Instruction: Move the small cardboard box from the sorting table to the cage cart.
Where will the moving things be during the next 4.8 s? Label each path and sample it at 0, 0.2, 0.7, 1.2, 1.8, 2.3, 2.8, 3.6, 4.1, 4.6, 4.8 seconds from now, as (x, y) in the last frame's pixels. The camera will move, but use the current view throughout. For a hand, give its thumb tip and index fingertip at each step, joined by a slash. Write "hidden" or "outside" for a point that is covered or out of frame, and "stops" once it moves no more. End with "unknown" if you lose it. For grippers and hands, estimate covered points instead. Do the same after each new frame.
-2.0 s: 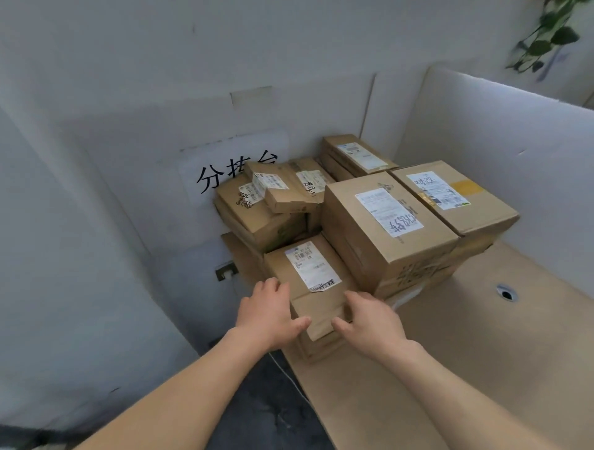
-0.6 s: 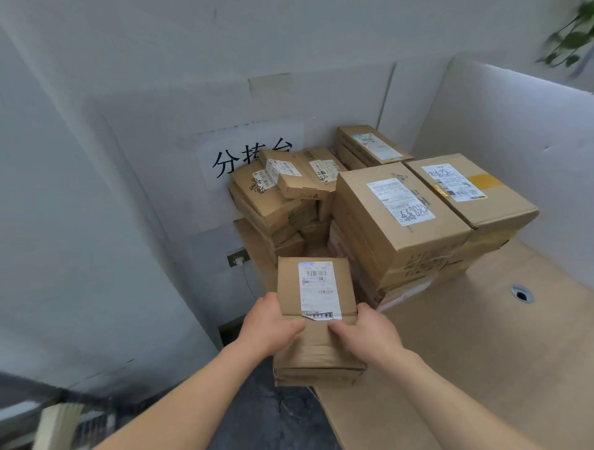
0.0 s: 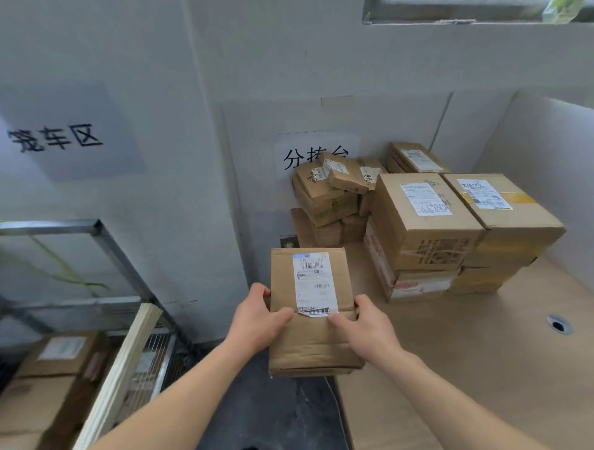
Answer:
creased cardboard box with blue-corner label: (314, 309) (273, 308) outside hidden hidden hidden hidden hidden hidden outside outside
left hand: (289, 308)/(273, 296) (251, 313)/(228, 298) outside outside unknown
right hand: (332, 313)/(345, 313) (296, 305)/(310, 301) (99, 303)/(125, 300) outside unknown

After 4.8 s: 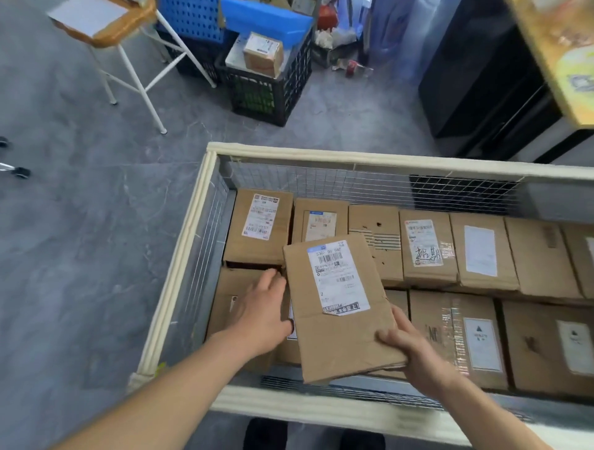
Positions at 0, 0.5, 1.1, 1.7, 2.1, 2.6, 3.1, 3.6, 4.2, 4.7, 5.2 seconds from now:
creased cardboard box with blue-corner label: (342, 306) (341, 321) (321, 322) (309, 317) (311, 316) (396, 360) (396, 360) hidden hidden hidden hidden
left hand: (291, 322)/(286, 278) (293, 338)/(292, 302) (280, 338)/(281, 307) (263, 323)/(273, 284) (275, 318)/(279, 276) (394, 267)/(382, 200) outside unknown
right hand: (380, 344)/(367, 308) (363, 355)/(354, 326) (337, 333)/(343, 331) (327, 326)/(334, 309) (333, 315)/(344, 315) (444, 261)/(462, 239) unknown

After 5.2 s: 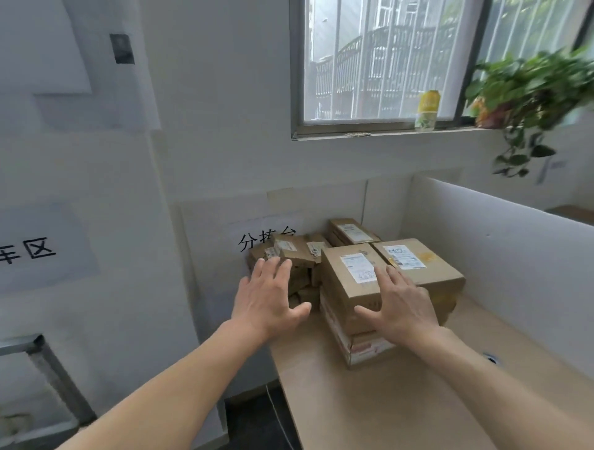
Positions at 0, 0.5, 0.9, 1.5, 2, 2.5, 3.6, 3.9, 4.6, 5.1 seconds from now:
cardboard box with black handwriting on label: (357, 280) (357, 280) (357, 280) (359, 282) (357, 284) (356, 292) (236, 345) (107, 383) outside hidden
left hand: (309, 300)/(288, 256) (332, 286)/(316, 258) (340, 284)/(319, 275) (344, 287)/(332, 296) (346, 290)/(328, 292) (343, 300)/(327, 294) (180, 392)/(181, 357) outside/(23, 413) outside unknown
right hand: (352, 303)/(375, 261) (368, 289)/(395, 267) (367, 287)/(388, 272) (378, 287)/(389, 287) (378, 291)/(387, 290) (384, 293)/(387, 298) (287, 332)/(267, 338) (170, 367)/(139, 369) outside outside

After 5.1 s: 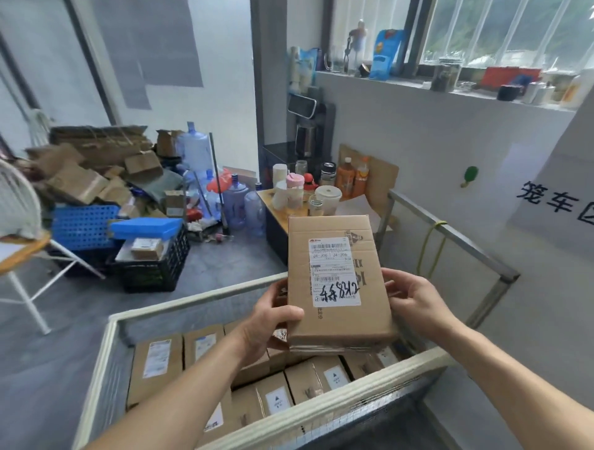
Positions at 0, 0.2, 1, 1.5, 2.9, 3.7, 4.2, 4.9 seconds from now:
cardboard box with black handwriting on label: (338, 281) (294, 280) (223, 294) (242, 340) (268, 380) (262, 394) (260, 395) (258, 390)
left hand: (304, 314)/(302, 284) (269, 318)/(270, 288) (206, 332)/(207, 305) (224, 376)/(217, 352) (257, 414)/(239, 381) (244, 421)/(237, 393) (241, 415)/(238, 393) (241, 398)/(235, 379)
right hand: (384, 298)/(367, 273) (350, 291)/(329, 275) (269, 289)/(260, 293) (269, 336)/(265, 335) (290, 385)/(287, 374) (281, 394)/(281, 381) (280, 394)/(282, 378) (276, 384)/(280, 376)

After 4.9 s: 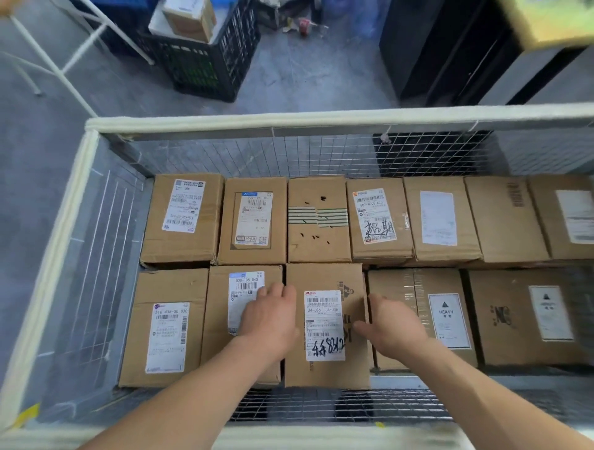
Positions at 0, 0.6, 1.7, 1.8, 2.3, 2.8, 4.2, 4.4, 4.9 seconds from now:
cardboard box with black handwriting on label: (327, 325) outside hidden hidden hidden hidden hidden hidden hidden
left hand: (296, 326)/(290, 289) outside/(587, 167) unknown
right hand: (358, 320)/(366, 306) outside unknown

